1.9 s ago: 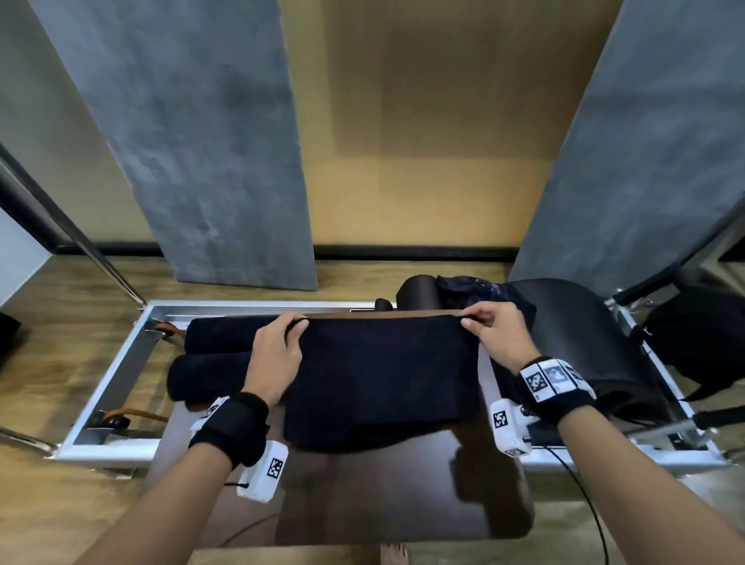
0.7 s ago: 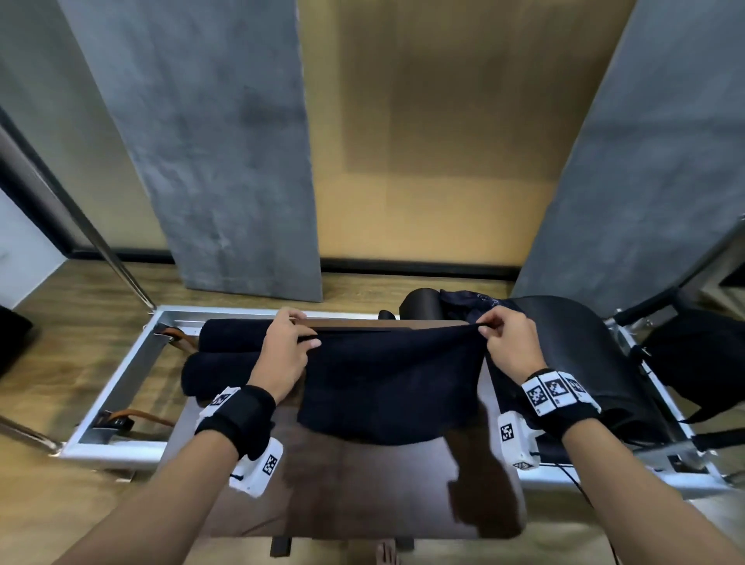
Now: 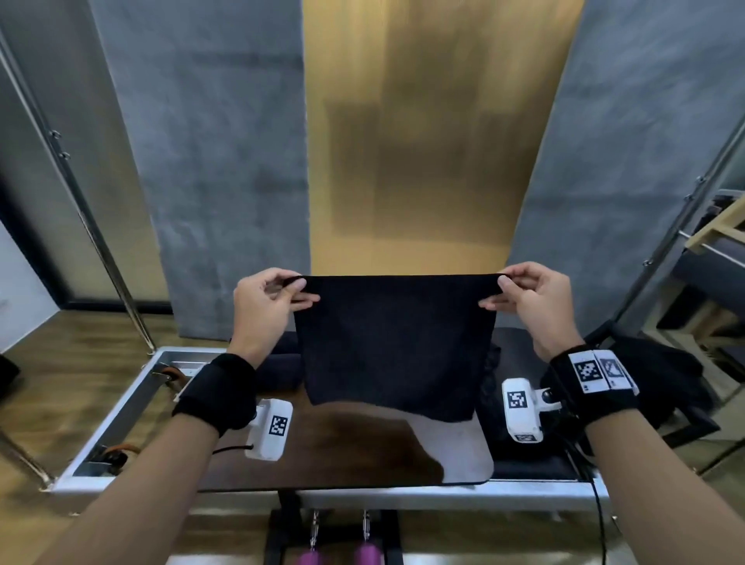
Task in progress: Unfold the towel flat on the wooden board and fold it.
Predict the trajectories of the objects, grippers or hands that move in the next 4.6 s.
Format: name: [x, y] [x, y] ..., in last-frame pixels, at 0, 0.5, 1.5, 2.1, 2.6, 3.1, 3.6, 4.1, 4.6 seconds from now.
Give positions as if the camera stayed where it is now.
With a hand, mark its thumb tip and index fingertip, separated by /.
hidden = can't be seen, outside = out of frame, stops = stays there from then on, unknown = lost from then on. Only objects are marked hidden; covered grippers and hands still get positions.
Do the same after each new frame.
dark navy towel with white logo: [396, 343] [392, 352] [396, 306] [378, 407] stops
left hand: [298, 284]/[302, 281] [284, 300]/[285, 299] [299, 297]/[304, 299] [317, 423]/[302, 450] [374, 387]/[360, 355] [376, 394]/[361, 356] [367, 395]/[358, 369] [351, 490]/[337, 463] [322, 469]/[322, 467]
right hand: [505, 281]/[503, 280] [500, 300]/[499, 303] [487, 296]/[483, 298] [447, 436]/[449, 446] [428, 359]/[430, 367] [429, 350]/[439, 355] [430, 374]/[431, 375] [409, 475]/[413, 448] [443, 473]/[430, 465]

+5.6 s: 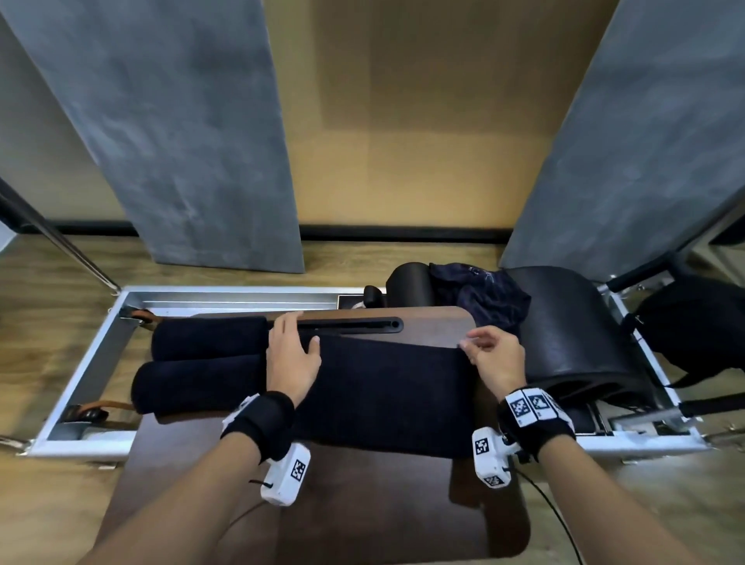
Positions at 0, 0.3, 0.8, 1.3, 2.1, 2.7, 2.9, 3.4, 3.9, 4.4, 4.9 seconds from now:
dark navy towel with white logo: [387, 394] [377, 395] [374, 420] [373, 440] [377, 431] [377, 423] [377, 424] [376, 417] [376, 408] [377, 393] [376, 381]
left hand: [318, 339]/[309, 320] [387, 396]/[384, 398] [351, 439]/[357, 412] [336, 550]/[341, 523] [313, 503]/[328, 500] [327, 494]/[328, 499] [332, 479]/[324, 501] [335, 458]/[328, 463] [355, 457]/[361, 448] [367, 447]/[360, 423] [353, 392]/[357, 397]
right hand: [464, 344]/[467, 342] [437, 375]/[433, 373] [411, 497]/[401, 498] [406, 555]/[396, 536] [403, 526]/[400, 517] [410, 495]/[403, 505] [409, 505]/[403, 502] [404, 488]/[387, 471] [392, 458]/[391, 450] [405, 432]/[390, 420] [378, 433]/[382, 399]

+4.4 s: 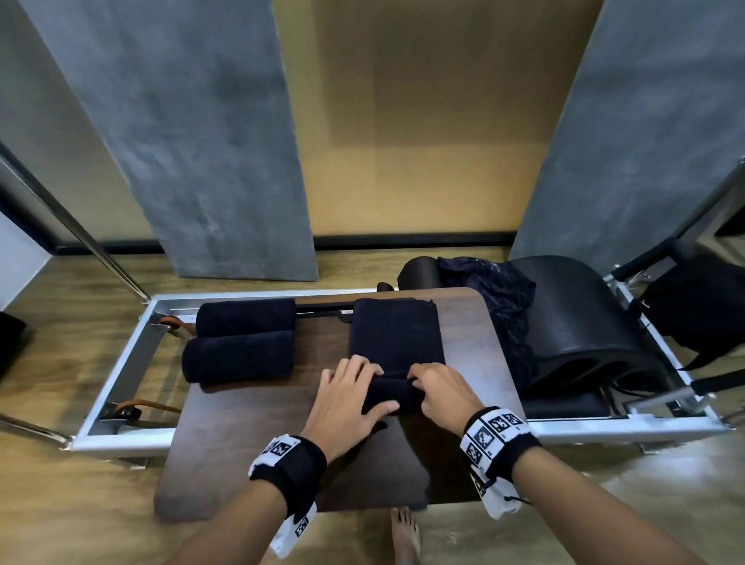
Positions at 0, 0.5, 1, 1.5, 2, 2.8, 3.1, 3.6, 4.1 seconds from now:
dark navy towel with white logo: [396, 355] [394, 348] [391, 337] [395, 324] [401, 318] [372, 348] [287, 385] [239, 392] [235, 389]
left hand: [390, 397]/[381, 380] [374, 355]/[378, 361] [374, 344]/[372, 331] [365, 305]/[362, 300] [368, 292]/[359, 308] [335, 325]/[323, 324] [243, 365]/[230, 363] [185, 382]/[181, 390] [180, 392]/[185, 380]
right hand: [422, 387]/[408, 377] [398, 387]/[400, 361] [395, 350]/[400, 333] [411, 309]/[414, 310] [420, 294]/[433, 314] [389, 329]/[390, 329] [308, 363]/[324, 356] [255, 386]/[276, 385] [260, 397]/[265, 402]

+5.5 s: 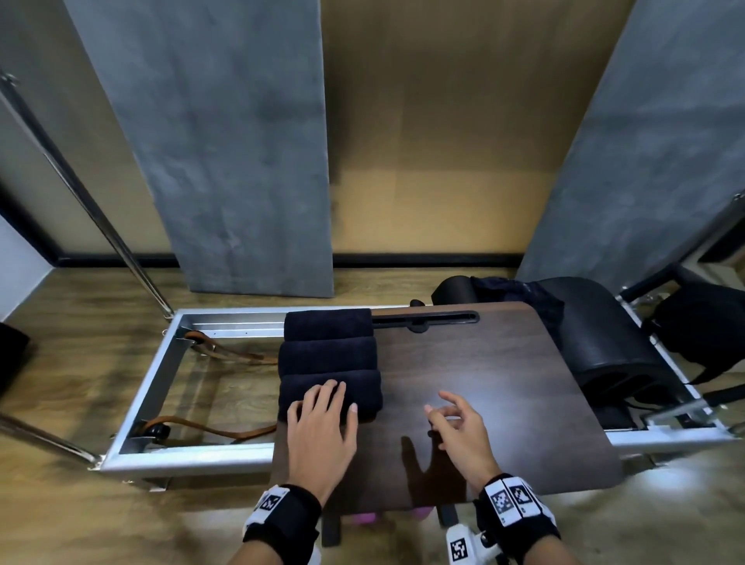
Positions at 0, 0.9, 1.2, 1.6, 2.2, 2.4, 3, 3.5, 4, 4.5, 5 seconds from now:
dark navy towel with white logo: [524, 296] [524, 296] [524, 296] [524, 296] [551, 304] [582, 292] [687, 291] [712, 382] [658, 454] [597, 521] [559, 539]
left hand: [353, 409]/[343, 391] [623, 384]/[618, 381] [653, 348]/[646, 345] [581, 327]/[572, 324] [589, 309]/[567, 300] [645, 283]/[601, 265] outside outside outside outside/[731, 440] [716, 514]/[720, 533]
right hand: [428, 407]/[438, 392] [643, 396]/[637, 385] [653, 361]/[645, 356] [579, 336]/[572, 336] [603, 274]/[611, 278] [643, 239]/[650, 244] outside outside outside outside outside

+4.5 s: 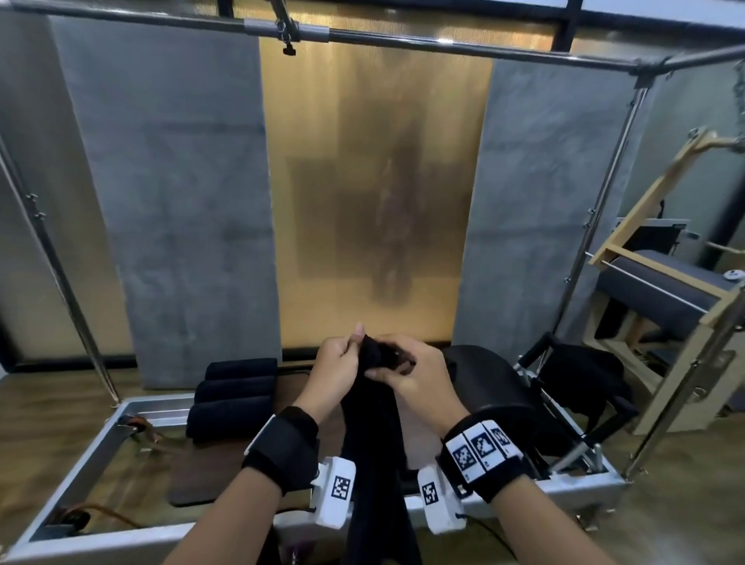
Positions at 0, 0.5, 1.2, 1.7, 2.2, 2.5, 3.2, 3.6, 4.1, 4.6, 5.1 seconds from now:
dark navy towel with white logo: [375, 448] [345, 462] [388, 446] [374, 466] [359, 473] [340, 465] [342, 426] [346, 418] [349, 418] [347, 417] [347, 435]
left hand: [358, 321]/[376, 349] [337, 361]/[338, 368] [342, 340]/[343, 357] [334, 396]/[307, 397] [271, 381]/[264, 391] [251, 385]/[237, 396] [270, 345]/[265, 347] [282, 358]/[281, 357] [300, 363]/[291, 357] [306, 410]/[307, 413] [294, 476]/[288, 480]
right hand: [368, 366]/[372, 347] [371, 340]/[375, 365] [431, 342]/[438, 349] [447, 355]/[443, 371] [426, 381]/[433, 379] [433, 374]/[433, 390] [415, 346]/[414, 355] [395, 355]/[396, 360] [389, 358]/[392, 357] [401, 403]/[401, 399] [417, 465]/[424, 464]

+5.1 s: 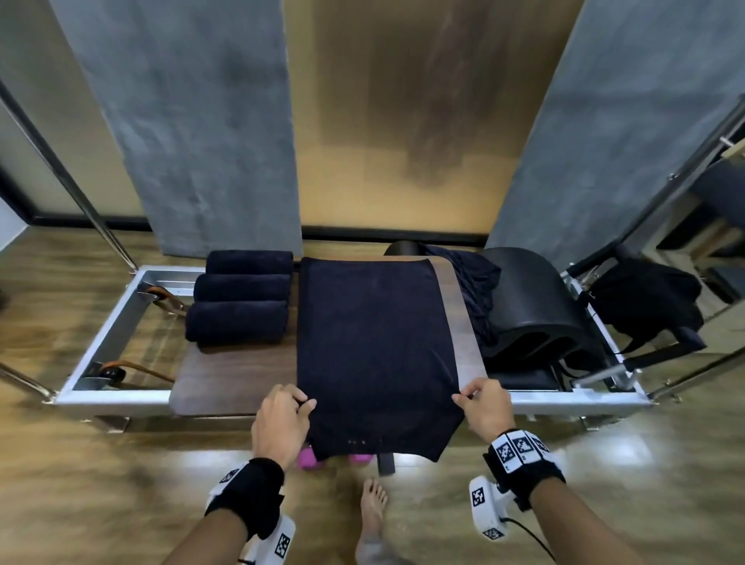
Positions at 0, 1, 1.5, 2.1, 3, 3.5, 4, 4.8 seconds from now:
dark navy towel with white logo: [375, 359] [376, 339] [375, 341] [373, 339] [379, 312] [370, 296] [370, 307] [376, 234]
left hand: [312, 399]/[304, 404] [335, 307]/[330, 300] [308, 336]/[307, 343] [337, 428]/[327, 405] [307, 297]/[304, 291] [305, 245]/[306, 252] [312, 257]/[310, 264] [289, 201]/[291, 202]
right hand: [454, 397]/[464, 400] [425, 306]/[428, 298] [441, 342]/[447, 346] [424, 405]/[428, 390] [467, 286]/[464, 283] [431, 251]/[431, 251] [424, 267]/[422, 263] [474, 208]/[474, 207]

